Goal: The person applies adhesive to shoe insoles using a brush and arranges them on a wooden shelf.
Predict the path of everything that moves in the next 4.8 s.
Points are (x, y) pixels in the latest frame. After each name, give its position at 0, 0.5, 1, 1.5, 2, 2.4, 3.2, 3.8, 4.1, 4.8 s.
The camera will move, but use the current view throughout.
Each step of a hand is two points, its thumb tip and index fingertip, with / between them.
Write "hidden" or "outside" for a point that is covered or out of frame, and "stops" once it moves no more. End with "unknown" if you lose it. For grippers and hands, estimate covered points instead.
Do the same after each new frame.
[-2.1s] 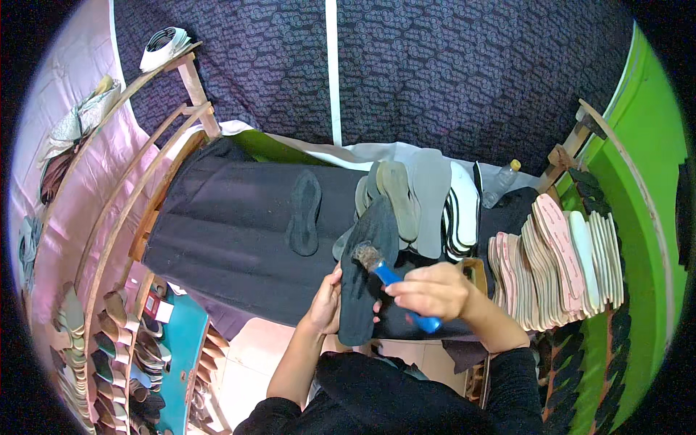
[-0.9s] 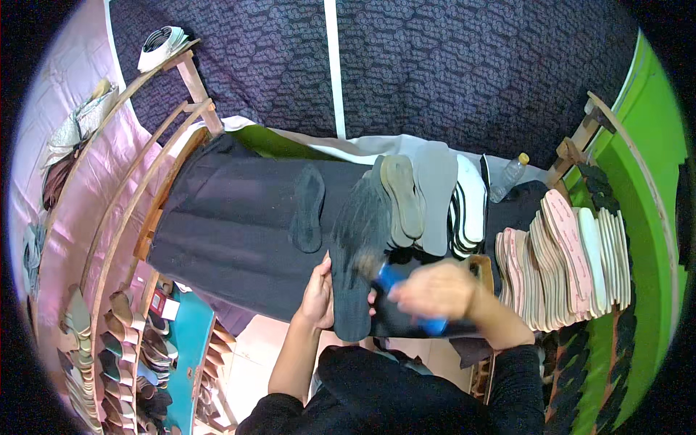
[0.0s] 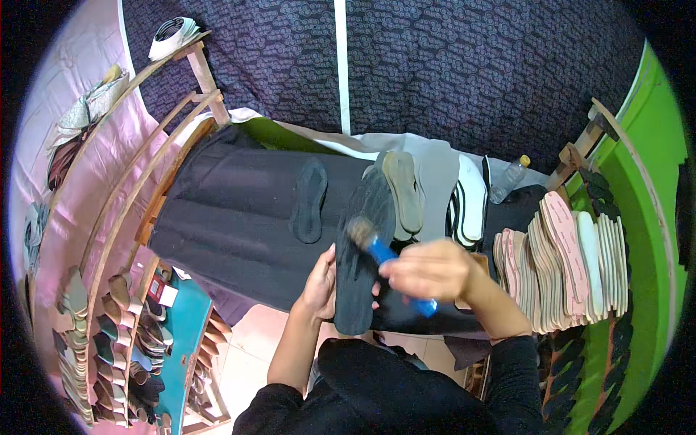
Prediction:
black insole: (360, 252) (363, 256) (363, 251) (363, 247) (359, 246) (355, 247) (345, 239) (339, 239) (341, 237) (369, 256)
blue-handled glue brush: (389, 263) (379, 302) (385, 305) (391, 281) (392, 272) (382, 299) (372, 289) (370, 310) (373, 323) (424, 246)
left hand: (333, 247)/(377, 260) (328, 250)/(368, 251) (336, 244)/(378, 248) (335, 244)/(376, 248) (336, 244)/(376, 251) (328, 239)/(370, 244) (316, 232)/(358, 234) (311, 231)/(353, 233) (312, 231)/(354, 230) (338, 248)/(381, 256)
right hand: (397, 283)/(398, 282) (395, 311)/(395, 311) (397, 325)/(397, 327) (403, 300)/(399, 297) (399, 310)/(396, 307) (395, 321)/(390, 319) (385, 307)/(381, 301) (386, 329)/(380, 328) (388, 342)/(380, 337) (419, 278)/(423, 265)

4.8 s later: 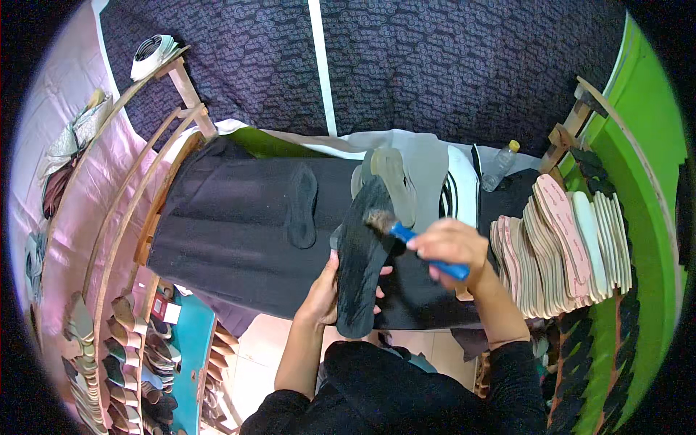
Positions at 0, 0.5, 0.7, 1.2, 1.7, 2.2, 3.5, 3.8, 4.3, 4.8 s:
black insole: (362, 256) (349, 252) (345, 251) (338, 249) (327, 247) (326, 245) (330, 240) (347, 251) stops
blue-handled glue brush: (414, 241) (380, 321) (402, 262) (377, 339) (378, 322) (365, 324) (385, 279) (404, 239) (397, 271) (417, 238)
left hand: (330, 251)/(374, 255) (315, 251)/(362, 258) (312, 253)/(362, 260) (305, 253)/(354, 254) (294, 249)/(338, 245) (296, 246)/(341, 241) (300, 246)/(344, 237) (316, 256)/(361, 254) (311, 257)/(357, 258) (311, 258)/(357, 263)
right hand: (413, 275)/(415, 261) (400, 323)/(399, 321) (411, 285)/(412, 278) (392, 354)/(393, 354) (392, 342)/(387, 340) (378, 341)/(373, 341) (398, 300)/(388, 287) (402, 271)/(406, 250) (399, 299)/(406, 278) (425, 255)/(429, 237)

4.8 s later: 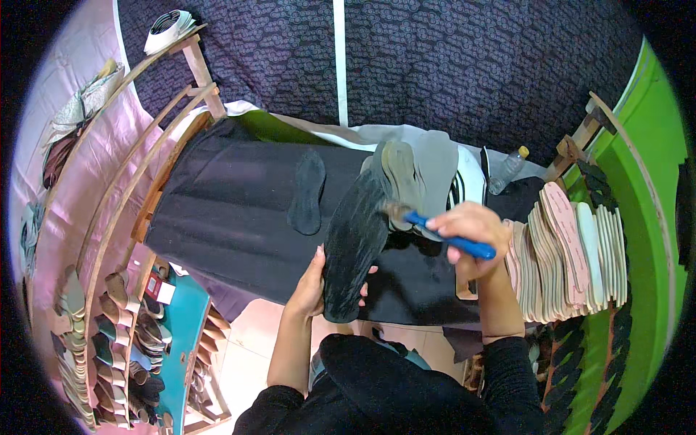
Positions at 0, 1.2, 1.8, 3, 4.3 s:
black insole: (355, 241) (350, 244) (349, 245) (336, 234) (586, 405)
blue-handled glue brush: (434, 229) (381, 279) (403, 211) (493, 262) (478, 284)
left hand: (319, 244)/(363, 252) (315, 243)/(355, 253) (316, 239)/(355, 249) (307, 237)/(347, 232) (581, 400)/(597, 375)
right hand: (440, 246)/(446, 229) (398, 293)/(396, 280) (406, 238)/(408, 223) (499, 265)/(503, 254) outside

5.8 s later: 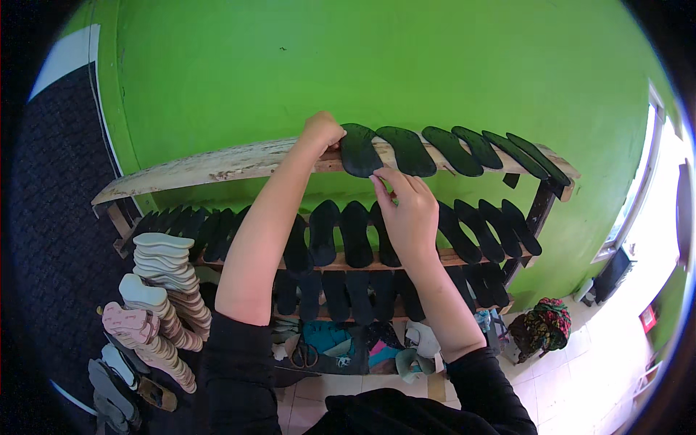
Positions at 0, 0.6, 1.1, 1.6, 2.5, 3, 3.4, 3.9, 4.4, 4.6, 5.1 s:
left hand: (345, 135)/(338, 137) (336, 153)/(334, 146) outside outside unknown
right hand: (378, 184)/(383, 178) (360, 219)/(367, 214) (237, 362)/(239, 361) (158, 410)/(161, 409) outside outside (176, 411)/(162, 383) (162, 394)/(153, 388) outside/(112, 434) unknown

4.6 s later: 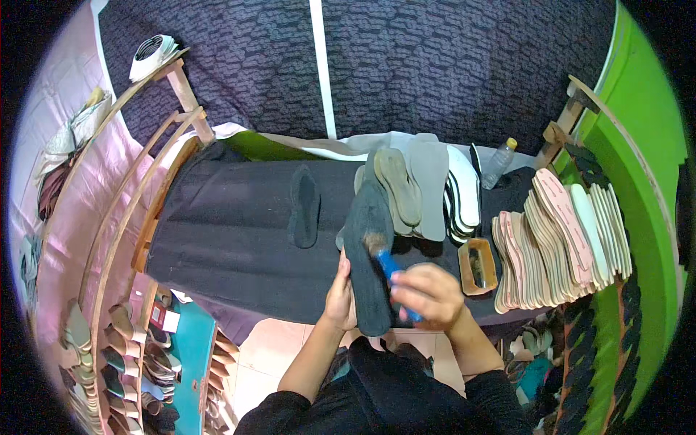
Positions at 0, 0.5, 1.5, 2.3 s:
blue-handled glue brush: (390, 271) (384, 285) (387, 271) (395, 238)
right hand: (397, 305)/(396, 291) (399, 316)/(391, 305) (405, 296)/(398, 288) (405, 273)/(403, 261)

